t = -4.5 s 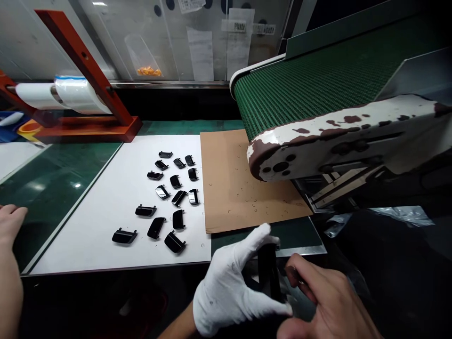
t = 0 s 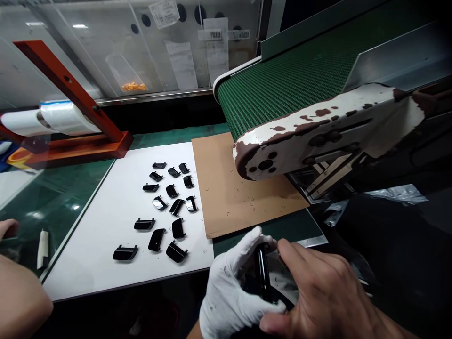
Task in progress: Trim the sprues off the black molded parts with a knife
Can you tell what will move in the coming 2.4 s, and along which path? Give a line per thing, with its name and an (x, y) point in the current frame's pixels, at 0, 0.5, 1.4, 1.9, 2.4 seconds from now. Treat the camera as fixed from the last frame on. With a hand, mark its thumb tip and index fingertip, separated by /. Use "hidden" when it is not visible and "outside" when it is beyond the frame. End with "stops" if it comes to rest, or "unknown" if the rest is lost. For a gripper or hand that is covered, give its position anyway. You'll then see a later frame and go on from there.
glossy black molded part: (263, 272) (261, 270) (261, 266) (259, 266) (256, 266)
white-handled trimming knife: (274, 263) (275, 261) (277, 270) (276, 272) (301, 285)
left hand: (290, 316)/(260, 233) (284, 306)/(260, 234) (282, 297)/(258, 233) (282, 296)/(257, 234) (270, 317)/(256, 227)
right hand: (264, 334)/(276, 260) (261, 319)/(276, 268) (262, 309)/(281, 273) (261, 302)/(281, 277) (284, 322)/(274, 255)

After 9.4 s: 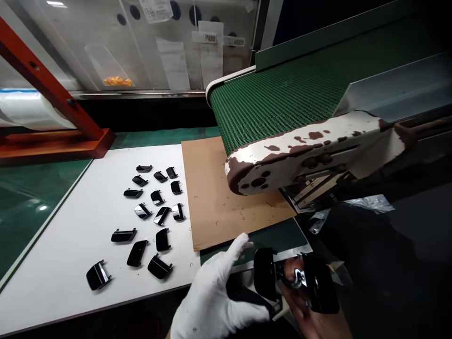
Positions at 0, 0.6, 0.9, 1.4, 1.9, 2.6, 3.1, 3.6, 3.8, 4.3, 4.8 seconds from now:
glossy black molded part: (265, 273) (257, 285) (256, 285) (252, 281) (251, 280) (255, 297) (269, 311) (268, 307) (266, 291) (256, 296) (219, 227)
glossy black molded part: (321, 283) (319, 298) (314, 294) (306, 295) (301, 287) (305, 298) (296, 299) (294, 292) (315, 289) (299, 274) (288, 264)
curved black plastic sprue: (291, 279) (285, 292) (283, 292) (276, 289) (274, 285) (280, 302) (280, 302) (281, 299) (287, 293) (299, 281) (308, 272)
white-handled trimming knife: (281, 307) (331, 279) (328, 279) (319, 280) (316, 283) hidden hidden hidden (324, 274) (286, 295) (320, 289)
left hand: (271, 320)/(245, 232) (283, 338)/(253, 234) (281, 337)/(252, 233) (274, 321)/(265, 236) (270, 313)/(263, 241) (279, 334)/(262, 256) outside/(260, 264) outside/(263, 264) (295, 333)/(270, 260) (264, 314)/(267, 278) (224, 233)/(222, 212)
right hand: (295, 271)/(293, 271) (295, 284)/(289, 288) (293, 288)/(287, 286) (289, 288)/(285, 289) (283, 296)/(274, 278) (287, 290)/(280, 288) (276, 300)/(263, 296) (279, 286)/(266, 294) (292, 285)/(281, 286) (269, 291)/(274, 307) (304, 270)/(299, 279)

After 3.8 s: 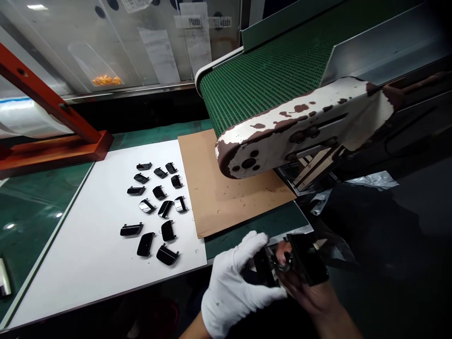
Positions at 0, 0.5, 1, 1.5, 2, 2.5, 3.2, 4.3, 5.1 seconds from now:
glossy black molded part: (264, 266) (258, 274) (220, 215) (219, 211) stops
glossy black molded part: (309, 260) (296, 249) (285, 242) (269, 258) (253, 258) (249, 284) (258, 306) (255, 268) (260, 280)
curved black plastic sprue: (283, 266) (295, 255) (305, 247) (287, 248) (269, 249) (262, 272) hidden hidden hidden
white-handled trimming knife: (318, 246) (285, 270) (316, 261) (302, 254) (306, 261) (286, 280) (280, 283) hidden (280, 275)
left hand: (291, 299)/(267, 239) (266, 289)/(268, 257) (225, 220)/(222, 201) (294, 305)/(272, 222) (260, 268)/(258, 226) (258, 292)/(249, 259) (283, 331)/(263, 275) (285, 302)/(255, 231) (292, 322)/(260, 236)
right hand: (286, 258)/(279, 261) (268, 268)/(274, 281) (300, 245)/(297, 255) (283, 249)/(278, 259) (275, 249)/(270, 246) (264, 266)/(259, 270) (268, 286)/(262, 287) unknown

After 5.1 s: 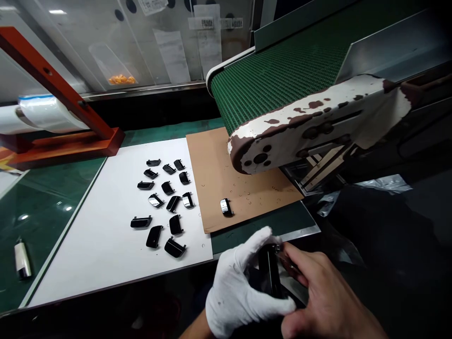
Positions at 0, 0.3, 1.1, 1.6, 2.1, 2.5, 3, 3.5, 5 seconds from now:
glossy black molded part: (269, 271) (267, 266) (263, 268) (262, 268) (261, 271) (262, 273) (261, 274) (260, 271) (257, 278)
white-handled trimming knife: (290, 267) (286, 266) (282, 272) (279, 277) (277, 280) (279, 270) (276, 272) (273, 276) hidden
left hand: (302, 311)/(270, 230) (298, 305)/(269, 228) (287, 298)/(262, 231) (286, 297)/(260, 233) (286, 296)/(260, 237) (292, 298)/(260, 231) (289, 304)/(258, 235) (287, 296)/(255, 234) (270, 326)/(255, 234)
right hand: outside/(274, 274) (283, 326)/(269, 271) (283, 324)/(266, 265) (280, 319)/(269, 272) (278, 318)/(274, 288) (270, 330)/(269, 267) (271, 326)/(269, 280) (268, 315)/(273, 286) (255, 326)/(269, 279)

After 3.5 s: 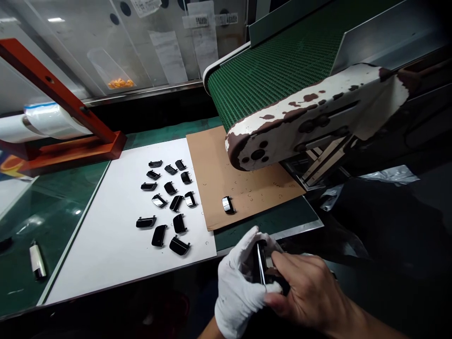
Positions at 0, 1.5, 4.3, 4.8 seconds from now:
glossy black molded part: (227, 204) (227, 204) (238, 222) (246, 233)
glossy black molded part: (259, 264) (254, 270) (113, 249) (113, 249)
left hand: (288, 289)/(256, 229) (270, 316)/(256, 229) (252, 239)/(233, 191) (269, 257)/(242, 197)
right hand: (269, 306)/(275, 280) (256, 317)/(270, 273) unknown

